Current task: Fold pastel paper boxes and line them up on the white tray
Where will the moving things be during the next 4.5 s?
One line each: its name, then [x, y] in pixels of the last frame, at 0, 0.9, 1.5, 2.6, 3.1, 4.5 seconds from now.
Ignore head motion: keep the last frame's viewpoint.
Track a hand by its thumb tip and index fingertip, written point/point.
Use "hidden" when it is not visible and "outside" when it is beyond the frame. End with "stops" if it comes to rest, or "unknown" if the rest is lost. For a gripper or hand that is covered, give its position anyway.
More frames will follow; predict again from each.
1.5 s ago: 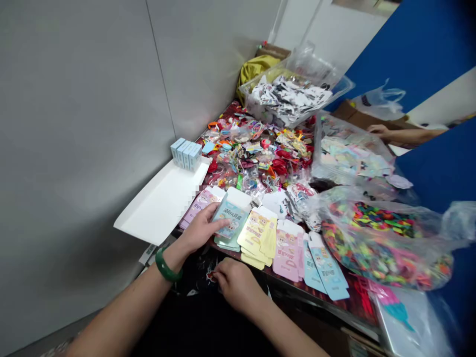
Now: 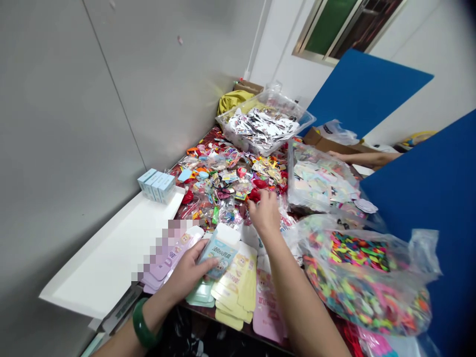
light blue paper box: [220, 253] [225, 256] [226, 270] [224, 258] [227, 259] [244, 270]
left hand: [219, 258]/[218, 243] [223, 258]/[225, 246] [229, 273]/[231, 262] [223, 263]/[223, 252] [227, 265]/[227, 253] [244, 282]/[244, 264]
right hand: [250, 202]/[256, 193] [262, 231]/[261, 232] [241, 264]/[231, 258] [261, 218]/[255, 214] [269, 208]/[267, 210] [259, 270]/[256, 262]

